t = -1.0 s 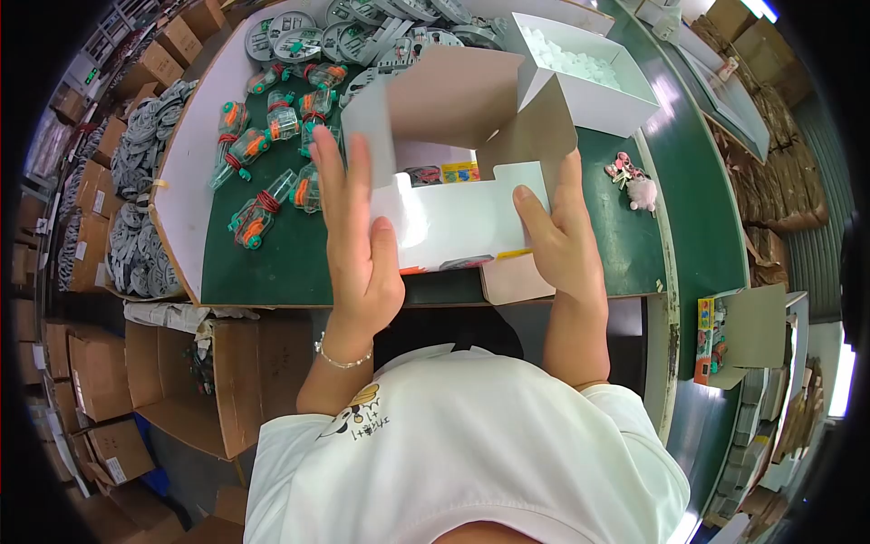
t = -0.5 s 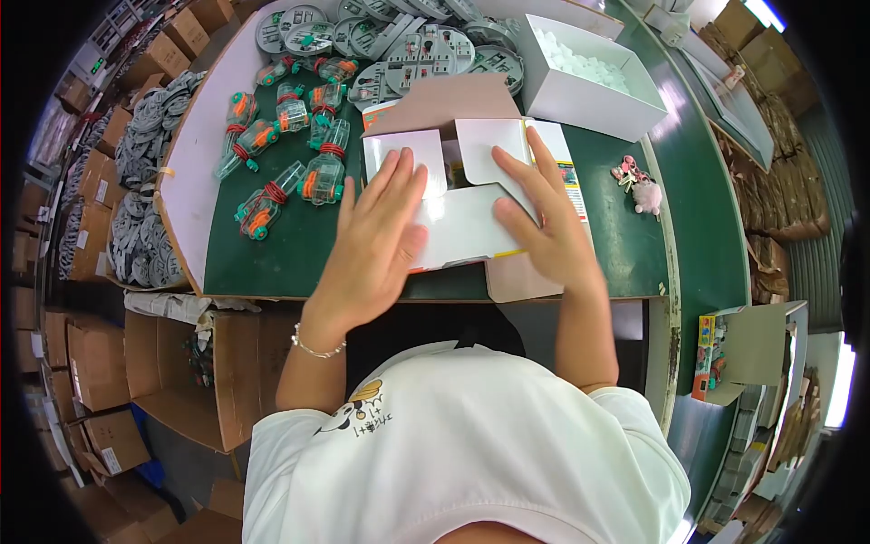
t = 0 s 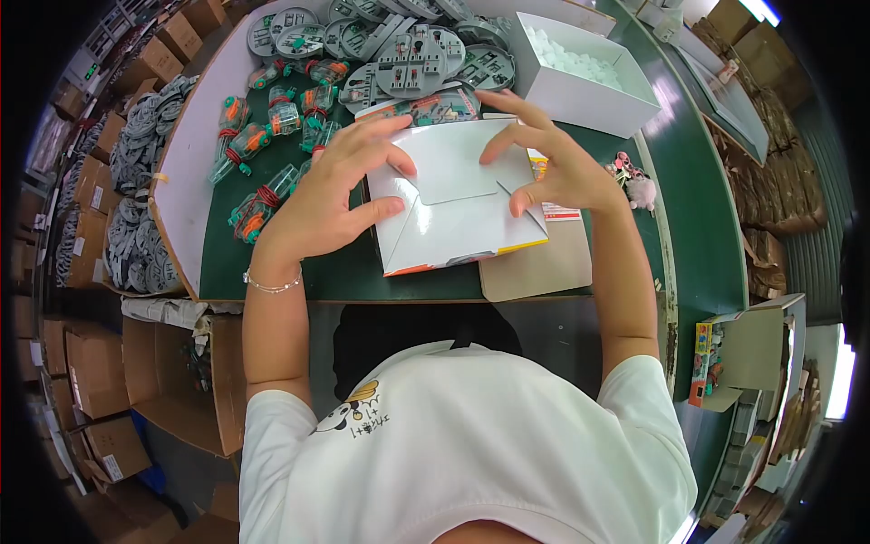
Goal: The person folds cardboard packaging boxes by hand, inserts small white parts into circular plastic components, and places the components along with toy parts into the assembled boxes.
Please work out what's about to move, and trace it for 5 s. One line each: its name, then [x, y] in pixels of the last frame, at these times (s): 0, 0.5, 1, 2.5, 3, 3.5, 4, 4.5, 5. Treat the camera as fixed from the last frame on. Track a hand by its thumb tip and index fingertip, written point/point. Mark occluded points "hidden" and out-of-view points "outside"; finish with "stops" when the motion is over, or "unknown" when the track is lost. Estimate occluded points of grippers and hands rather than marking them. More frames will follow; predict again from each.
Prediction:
printed cardboard packaging box: [455, 184] [451, 186] [497, 115] [470, 148] stops
small white plastic part: hidden hidden hidden hidden hidden hidden [650, 131] [613, 174] [606, 190]
gray circular plastic component: [364, 88] [364, 88] [364, 88] [364, 88] [364, 88] [364, 88] [364, 88] [364, 88] [367, 110]
left hand: [396, 218]/[401, 155] [441, 265]/[430, 170] [497, 234]/[365, 122] [344, 92]/[335, 69] [387, 68]/[381, 54] [383, 61]/[383, 49] [365, 50]/[358, 48] [380, 90]/[371, 69] [381, 102]/[369, 77]
right hand: [498, 191]/[500, 159] [464, 186]/[472, 165] [473, 232]/[552, 135] [581, 85]/[589, 73] [576, 84]/[576, 79] [593, 45]/[600, 41] [650, 139]/[648, 120] [613, 181]/[616, 161] [605, 199]/[608, 175]

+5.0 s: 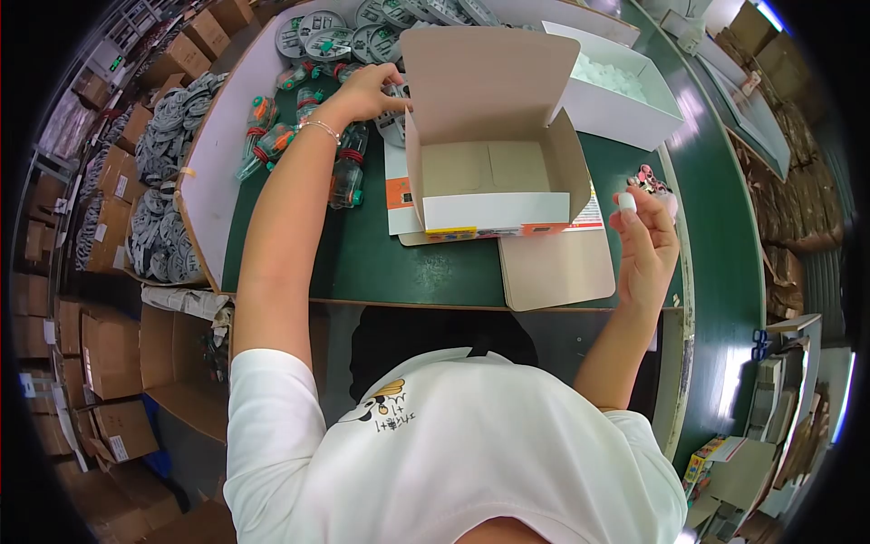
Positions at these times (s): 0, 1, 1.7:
small white plastic part: [627, 203] [570, 192] [441, 195]
gray circular plastic component: [394, 116] [376, 103] [374, 192]
left hand: [408, 108]/[397, 83] [380, 105]/[367, 79] [398, 128]/[381, 95]
right hand: [625, 212]/[628, 187] [568, 203]/[576, 175] [449, 216]/[447, 169]

